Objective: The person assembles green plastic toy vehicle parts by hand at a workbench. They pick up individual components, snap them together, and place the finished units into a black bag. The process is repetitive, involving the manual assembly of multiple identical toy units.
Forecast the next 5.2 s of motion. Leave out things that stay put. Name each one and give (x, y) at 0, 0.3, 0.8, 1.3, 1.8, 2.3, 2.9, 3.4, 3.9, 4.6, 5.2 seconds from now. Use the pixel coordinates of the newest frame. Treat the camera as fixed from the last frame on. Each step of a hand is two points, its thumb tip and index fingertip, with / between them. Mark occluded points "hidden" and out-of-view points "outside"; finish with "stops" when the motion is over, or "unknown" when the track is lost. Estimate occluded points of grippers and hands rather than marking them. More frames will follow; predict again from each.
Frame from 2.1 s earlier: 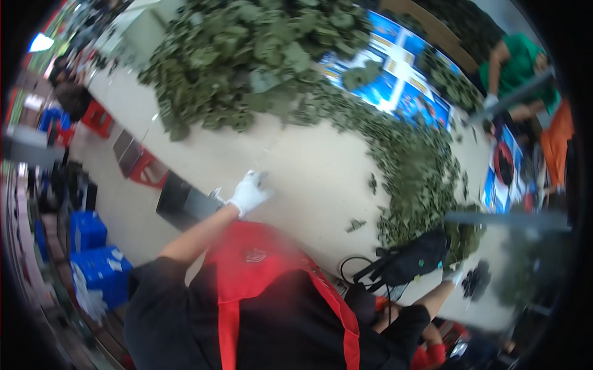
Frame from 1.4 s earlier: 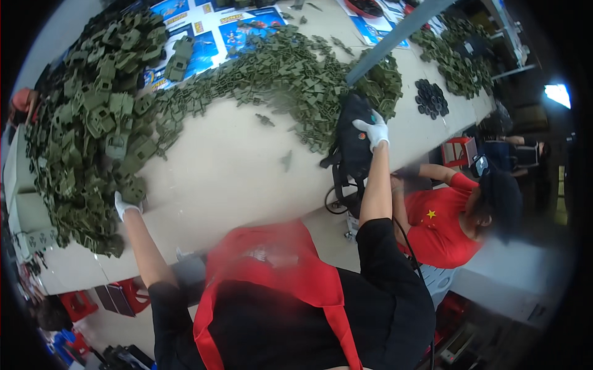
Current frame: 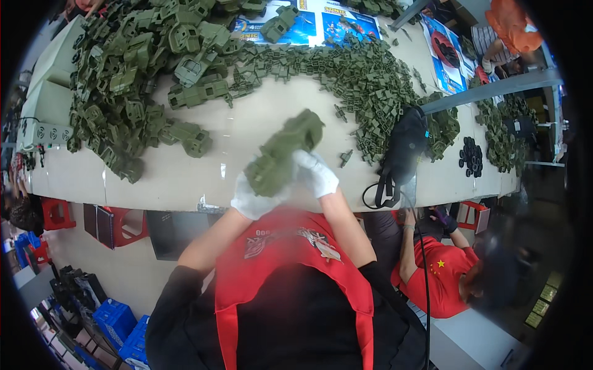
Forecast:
green toy vehicle body shell: (280, 157) (283, 160) (281, 182) (250, 156) (270, 168) (276, 173) (278, 171) (275, 171) (249, 152) (244, 164) (240, 159)
green toy vehicle chassis: (285, 151) (280, 153) (283, 178) (306, 154) (317, 148) stops
small green plastic part: (346, 157) (346, 157) (346, 157) (346, 157) (347, 152) (303, 150) (295, 149) hidden hidden hidden hidden
left hand: (269, 168)/(284, 157) (270, 164)/(272, 149) (267, 191)/(269, 149) (259, 176)/(260, 146) (278, 159)/(280, 149) (291, 172)/(279, 146) (300, 180)/(280, 156) (281, 162)/(283, 148) (255, 147)/(257, 138) (258, 166)/(256, 150) (259, 169)/(255, 150)
right hand: (308, 149)/(289, 138) (286, 147)/(287, 135) (301, 187)/(287, 157) (291, 174)/(289, 162) (336, 154)/(346, 157) (300, 152)/(306, 150) (296, 152)/(301, 154) (300, 127)/(299, 128) (320, 139)/(318, 119) (279, 191)/(280, 179) (271, 185)/(274, 186)

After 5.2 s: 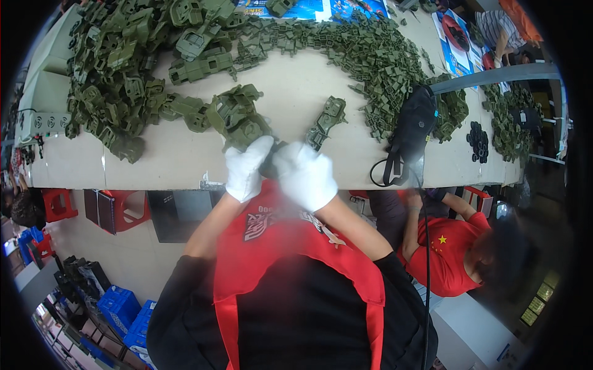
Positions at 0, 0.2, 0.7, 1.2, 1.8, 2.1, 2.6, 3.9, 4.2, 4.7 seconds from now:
green toy vehicle body shell: (246, 129) (245, 129) (249, 122) (247, 131) (253, 126) (251, 130) (249, 127) (295, 174) stops
green toy vehicle chassis: (325, 123) (325, 123) (325, 123) (328, 106) (286, 128) (272, 132) (260, 135) (299, 176) stops
left hand: (267, 140)/(262, 120) (269, 142)/(263, 120) (255, 118)/(261, 109) (249, 124)/(253, 117) (231, 138)/(268, 114) (245, 147)/(270, 114) (247, 126)/(258, 105) (300, 202)/(281, 157) stops
right hand: (279, 158)/(282, 159) (285, 148)/(288, 150) (327, 123)/(332, 128) (309, 125)/(329, 113) (302, 121)/(301, 102) (280, 132)/(278, 111) (285, 158)/(285, 133) (307, 195)/(297, 143) stops

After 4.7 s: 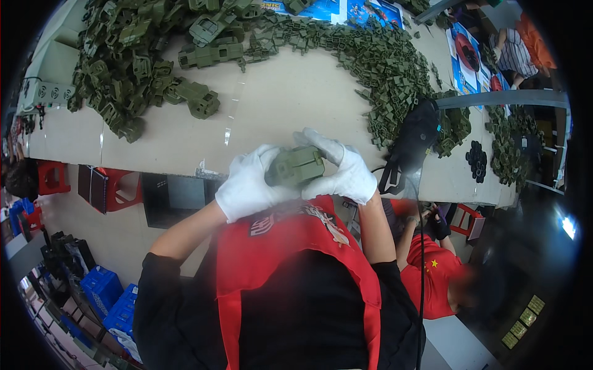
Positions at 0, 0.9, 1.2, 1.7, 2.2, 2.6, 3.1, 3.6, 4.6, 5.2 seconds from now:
green toy vehicle body shell: (294, 168) (286, 167) (297, 155) (277, 170) (284, 175) (307, 162) (322, 157) (375, 148) (442, 153) (446, 158)
green toy vehicle chassis: (298, 165) (289, 163) (299, 150) (279, 168) (286, 173) (309, 161) (324, 154) (376, 147) (442, 153) (446, 158)
green toy vehicle body shell: (195, 97) (195, 97) (195, 97) (195, 97) (195, 97) (195, 97) (195, 97) (195, 97) (195, 97) (249, 93)
green toy vehicle chassis: (195, 99) (195, 99) (195, 99) (195, 99) (195, 99) (195, 99) (195, 99) (195, 99) (195, 99) (249, 95)
left hand: (295, 197)/(282, 152) (296, 182)/(291, 158) (273, 174)/(267, 127) (274, 182)/(275, 155) (289, 185)/(285, 158) (304, 164)/(291, 117) (324, 159)/(316, 118) (362, 196)/(340, 129) (248, 131)/(224, 120) (238, 107)/(246, 95)
right hand: (306, 192)/(301, 138) (297, 165)/(298, 138) (335, 145)/(337, 128) (272, 173)/(278, 154) (289, 180)/(289, 160) (305, 183)/(306, 147) (306, 174)/(308, 146) (393, 152)/(354, 116) (445, 159)/(442, 160) (302, 115)/(301, 108)

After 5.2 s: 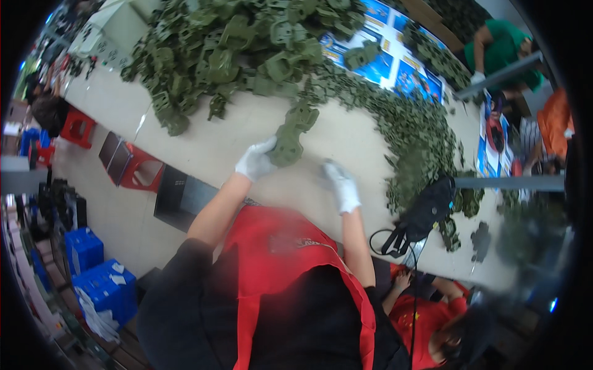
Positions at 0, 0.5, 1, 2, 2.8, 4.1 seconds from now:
green toy vehicle body shell: (293, 134) (318, 153) (315, 185) (304, 159) (311, 177) (307, 185)
green toy vehicle chassis: (293, 136) (320, 151) (318, 187) (339, 159) (340, 168) (340, 168)
left hand: (279, 143)/(288, 134) (309, 166)/(304, 149) (301, 177)/(299, 146) (286, 160)/(308, 144) (314, 170)/(321, 157) (312, 180)/(318, 161)
right hand: (332, 166)/(332, 160) (317, 175)/(328, 155) (331, 202)/(327, 174) (330, 179)/(342, 166) (373, 162)/(378, 155) (374, 153)/(380, 149)

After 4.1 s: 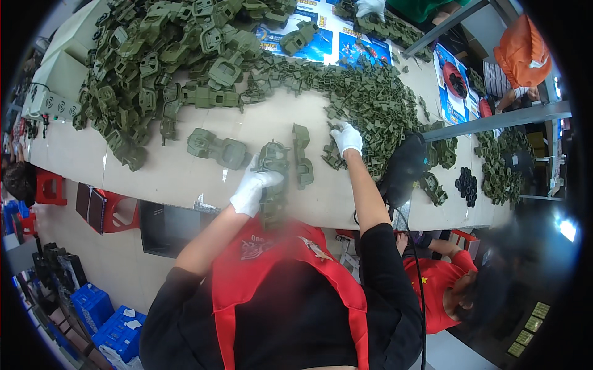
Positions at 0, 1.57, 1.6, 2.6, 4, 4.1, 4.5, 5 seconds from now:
green toy vehicle body shell: (272, 183) (269, 175) (265, 174) (250, 169) (252, 166) (257, 168) (264, 171) (273, 163)
green toy vehicle chassis: (302, 155) (302, 155) (302, 155) (302, 155) (284, 173) (276, 172) (271, 167) (277, 162)
left hand: (277, 176)/(278, 155) (273, 179)/(274, 167) (269, 175)/(270, 164) (268, 185)/(268, 170) (230, 174)/(262, 156) (237, 179)/(269, 152) (269, 183)/(277, 146) (281, 161)/(294, 140)
right hand: (336, 130)/(341, 126) (338, 140)/(342, 138) (338, 138)/(341, 134) (278, 201)/(280, 199) (299, 159)/(301, 143) (290, 169)/(292, 150) (284, 167)/(284, 150) (287, 149)/(285, 139)

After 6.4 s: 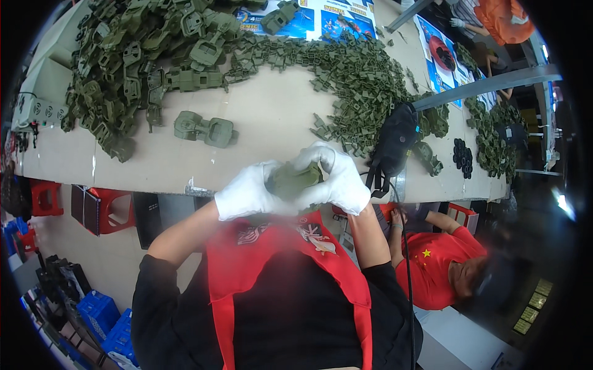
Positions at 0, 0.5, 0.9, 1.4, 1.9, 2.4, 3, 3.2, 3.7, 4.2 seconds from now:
green toy vehicle body shell: (290, 182) (288, 183) (281, 181) (278, 187) (269, 187) (277, 184) (361, 142) (433, 152) (444, 143) hidden
green toy vehicle chassis: (296, 179) (293, 179) (287, 176) (280, 185) (270, 185) (278, 183) (361, 141) (432, 152) (444, 143) hidden
left hand: (295, 212)/(291, 176) (292, 208)/(287, 172) (289, 191)/(283, 163) (268, 194)/(262, 164) (276, 203)/(274, 175) (284, 198)/(279, 160) (329, 200)/(321, 144) (308, 177)/(297, 144) (212, 156)/(190, 159) (203, 130)/(188, 122)
right hand: (297, 200)/(295, 163) (294, 194)/(291, 162) (302, 166)/(303, 139) (291, 178)/(300, 156) (277, 197)/(269, 171) (277, 214)/(281, 173) (382, 133)/(379, 122) (454, 166)/(446, 151) (459, 150)/(451, 143) (372, 105)/(368, 101)

